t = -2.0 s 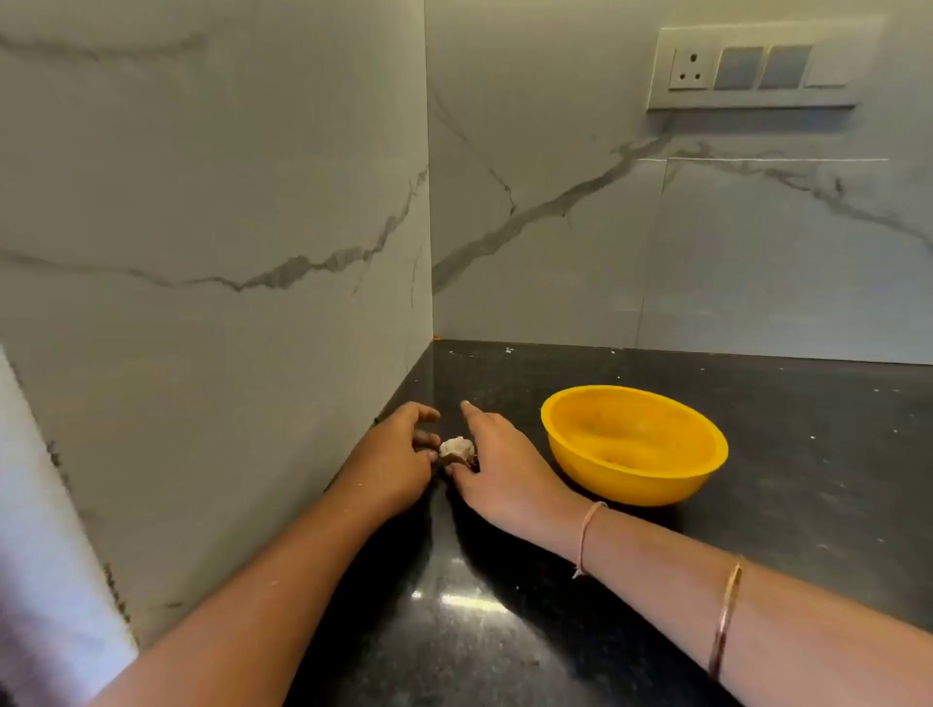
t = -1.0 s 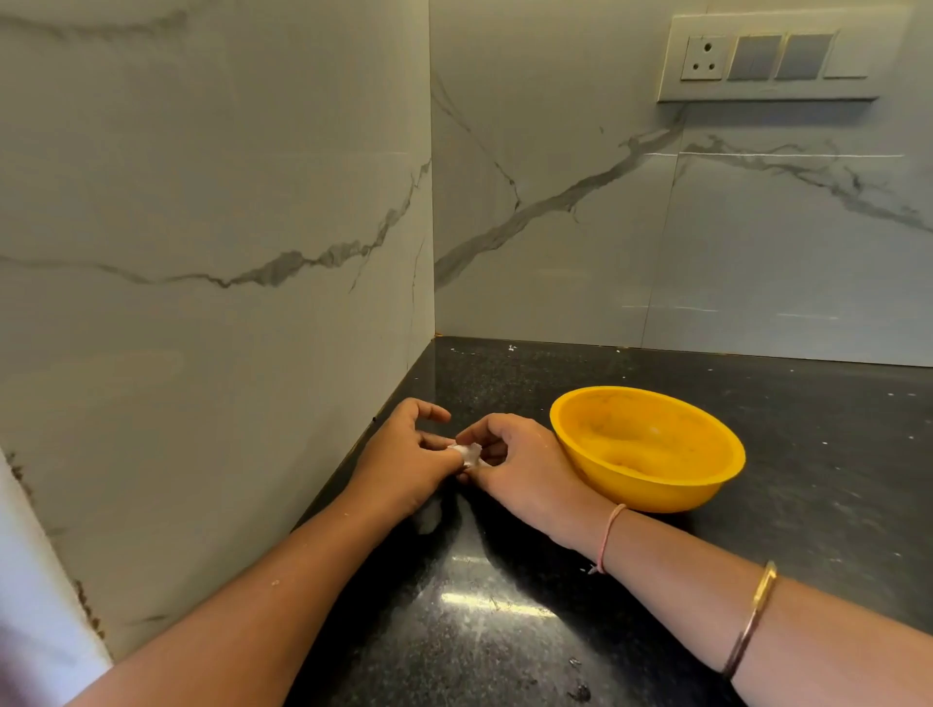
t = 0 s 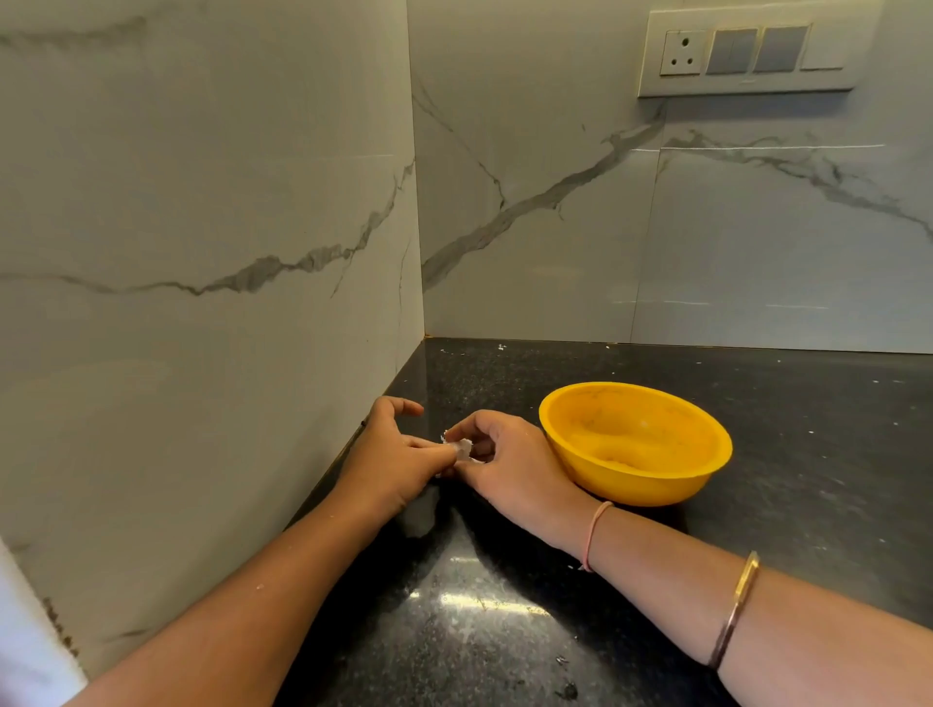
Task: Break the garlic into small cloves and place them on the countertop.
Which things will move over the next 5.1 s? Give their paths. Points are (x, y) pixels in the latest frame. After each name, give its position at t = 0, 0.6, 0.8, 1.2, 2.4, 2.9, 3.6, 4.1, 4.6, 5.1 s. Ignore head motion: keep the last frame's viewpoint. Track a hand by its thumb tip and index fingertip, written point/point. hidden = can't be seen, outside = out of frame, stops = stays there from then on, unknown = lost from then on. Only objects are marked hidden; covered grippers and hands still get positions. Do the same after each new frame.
white garlic bulb: (462, 452) (462, 447) (462, 447) (453, 445) (463, 424) (449, 432) (453, 419) (460, 407) (456, 409) (456, 416)
left hand: (466, 445)/(426, 407) (471, 442)/(434, 407) (474, 444)/(437, 411) (433, 452)/(425, 409) (457, 389)/(466, 407) (444, 406)/(434, 395) (432, 400)/(425, 400) (425, 396)/(422, 402) (471, 412)/(471, 400) (469, 420)/(460, 412)
right hand: (446, 457)/(443, 434) (453, 461)/(442, 436) (456, 460)/(441, 435) (441, 464)/(436, 432) (450, 433)/(452, 396) (453, 440)/(444, 407) (448, 431)/(446, 402) (442, 423)/(454, 402) (455, 427)/(464, 428) (448, 431)/(457, 432)

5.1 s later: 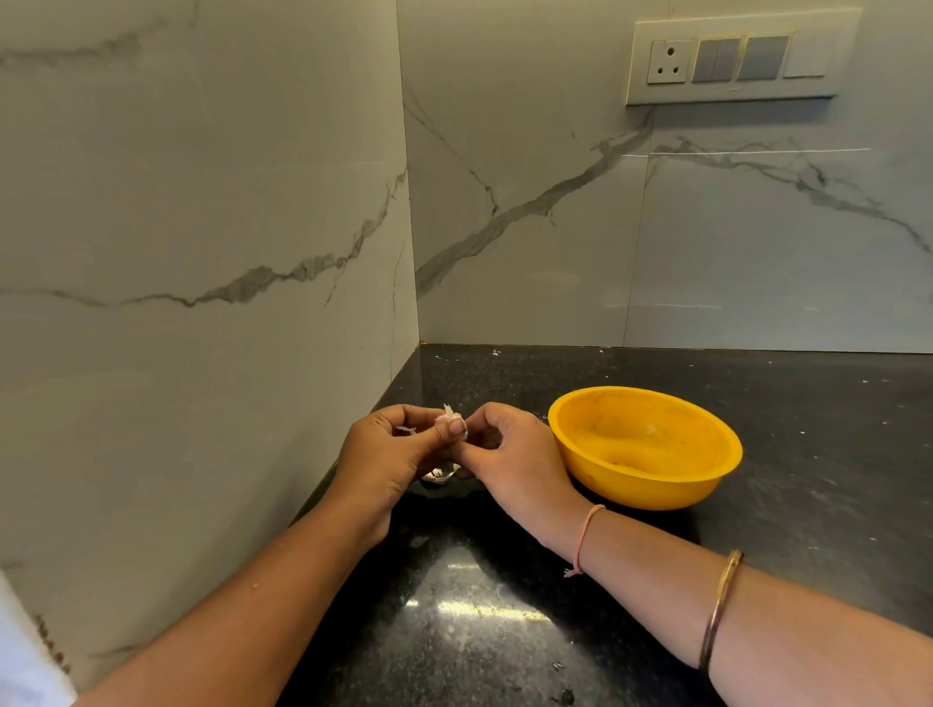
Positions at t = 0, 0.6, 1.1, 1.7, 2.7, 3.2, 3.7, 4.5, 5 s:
white garlic bulb: (450, 423) (460, 418) (454, 408) (440, 404) (433, 411) (441, 408) (447, 409) (429, 415) (434, 414)
left hand: (463, 426)/(454, 419) (437, 402)/(449, 398) (454, 397)/(476, 399) (434, 385)/(468, 392) (411, 390)/(428, 395) (442, 379)/(467, 393) (434, 378)/(465, 412) (405, 376)/(438, 394) (436, 386)/(450, 398)
right hand: (443, 438)/(451, 439) (445, 434)/(456, 428) (456, 410)/(441, 415) (455, 389)/(423, 405) (433, 410)/(425, 406) (444, 399)/(425, 413) (459, 393)/(432, 411) (445, 416)/(438, 397) (435, 416)/(441, 411)

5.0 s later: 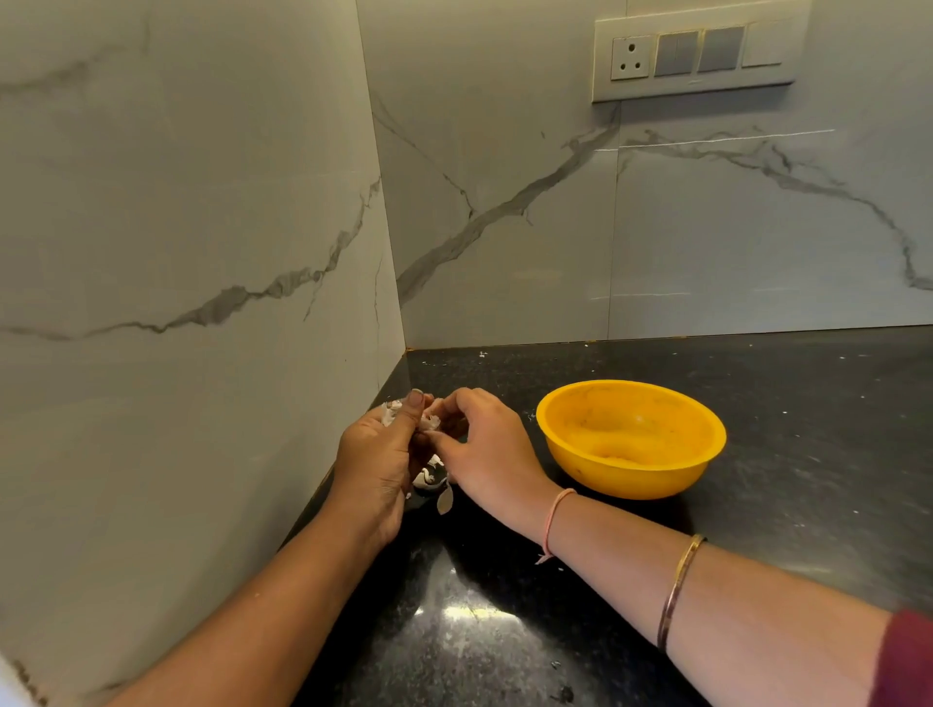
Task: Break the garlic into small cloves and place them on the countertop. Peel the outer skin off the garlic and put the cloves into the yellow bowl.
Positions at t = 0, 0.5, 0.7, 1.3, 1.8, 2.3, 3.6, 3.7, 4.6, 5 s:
white garlic bulb: (420, 421) (426, 477) stops
garlic clove: hidden hidden hidden hidden hidden hidden (439, 483) (440, 482) (442, 419) (455, 433)
left hand: (421, 393)/(435, 404) (401, 398)/(409, 392) (396, 402)/(410, 398) (378, 420)/(410, 405) (410, 407)/(404, 395) (374, 419)/(409, 417) (398, 440)/(426, 433) (395, 438)/(426, 429) (449, 424)/(441, 411) (458, 429)/(468, 421)
right hand: (422, 423)/(428, 417) (439, 411)/(437, 404) (447, 404)/(436, 405) (468, 404)/(435, 380) (460, 445)/(435, 432) (461, 437)/(412, 426) (431, 482)/(429, 469) (435, 478)/(427, 466) (452, 427)/(445, 422) (451, 409)/(457, 455)

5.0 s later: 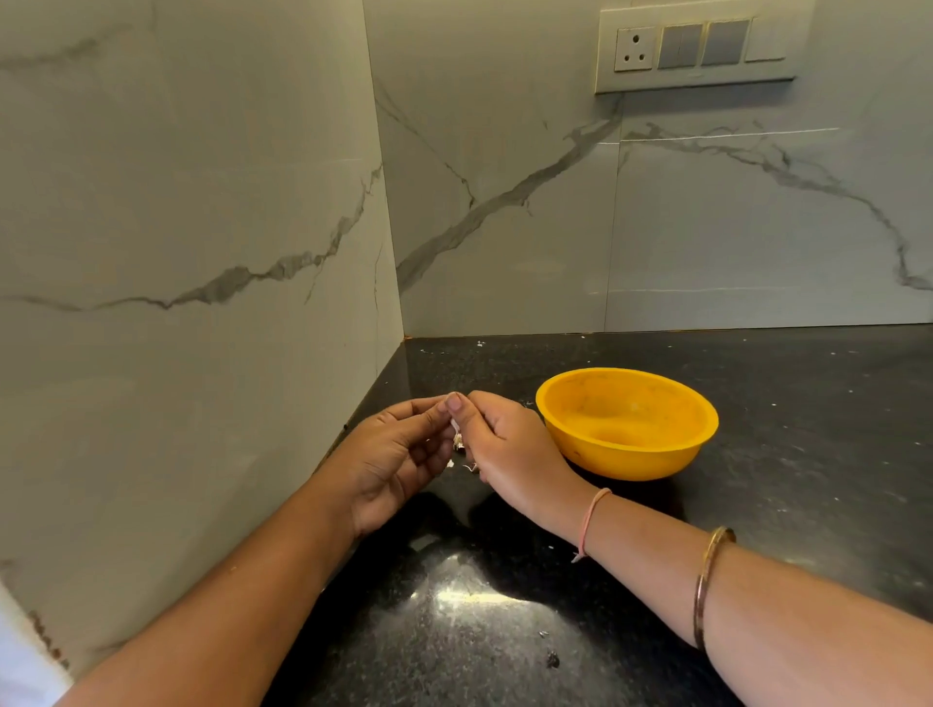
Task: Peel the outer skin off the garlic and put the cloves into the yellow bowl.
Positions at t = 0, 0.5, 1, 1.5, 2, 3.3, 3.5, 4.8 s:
garlic clove: (452, 415) (449, 396) (449, 392) (446, 401) (438, 418) hidden hidden hidden
left hand: (454, 411)/(465, 404) (447, 391)/(455, 387) (439, 398)/(457, 381) (440, 406)/(458, 387) (430, 412)/(446, 399) (404, 422)/(427, 412) (395, 414)/(418, 405) (377, 420)/(403, 426)
right hand: (448, 393)/(453, 438) (454, 387)/(452, 425) (446, 405)/(444, 413) (447, 418)/(448, 423) (435, 429)/(436, 435) (491, 462)/(464, 441) (482, 454)/(458, 438) (475, 446)/(448, 432)

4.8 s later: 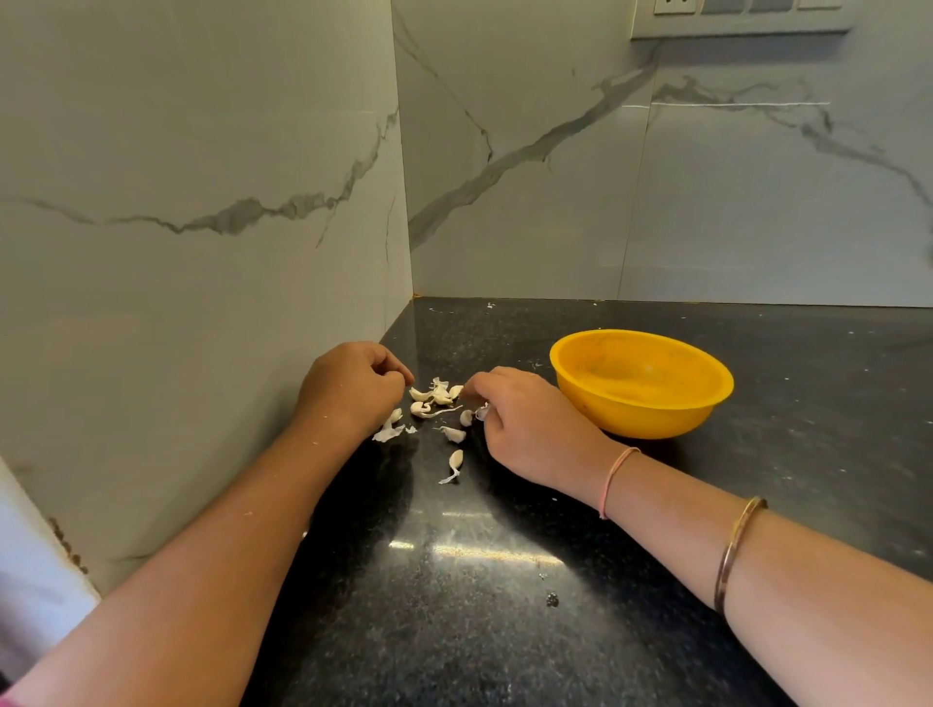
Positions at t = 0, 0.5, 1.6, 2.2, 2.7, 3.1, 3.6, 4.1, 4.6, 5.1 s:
small garlic clove: (418, 395) (428, 396) (466, 368) (468, 370) (463, 373) (465, 363) (465, 359) (464, 368) (466, 355) (467, 356)
left hand: (385, 371)/(412, 378) (424, 391)/(434, 378) (466, 368)/(463, 328) (467, 369)/(462, 334) (460, 374)/(444, 343) (454, 374)/(438, 345) (453, 348)/(468, 353) (459, 361)/(469, 360) (448, 362)/(455, 368) (453, 356)/(470, 356)
right hand: (484, 401)/(456, 386) (480, 397)/(453, 372) (466, 375)/(464, 366) (471, 378)/(470, 370) (464, 381)/(463, 380) (463, 370)/(464, 361) (475, 362)/(462, 353) (469, 371)/(462, 367) (470, 363)/(463, 349) (478, 352)/(462, 348)

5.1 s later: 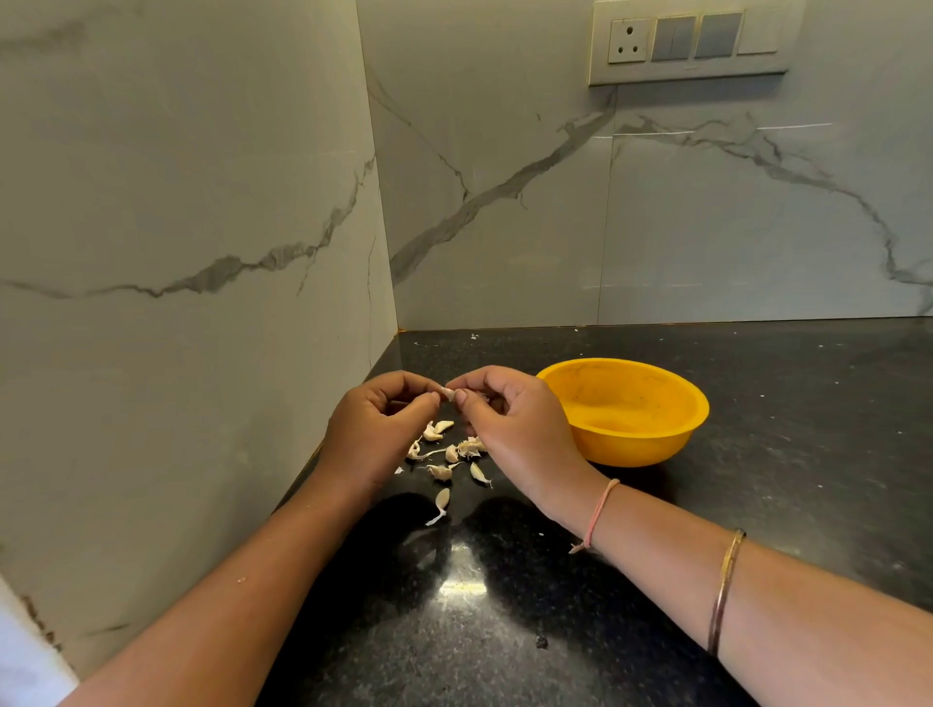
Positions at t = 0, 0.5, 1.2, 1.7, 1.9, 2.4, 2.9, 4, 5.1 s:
left hand: (435, 394)/(450, 393) (434, 399)/(446, 399) (424, 390)/(434, 390) (444, 391)/(437, 372) (439, 390)/(433, 368) (435, 398)/(416, 369) (439, 394)/(410, 373) (442, 400)/(411, 394) (441, 398)/(419, 386)
right hand: (459, 389)/(443, 386) (453, 398)/(446, 400) (452, 393)/(447, 387) (448, 399)/(453, 389) (449, 401)/(448, 391) (444, 407)/(445, 404) (448, 407)/(449, 406) (455, 406)/(451, 410) (466, 389)/(447, 381)

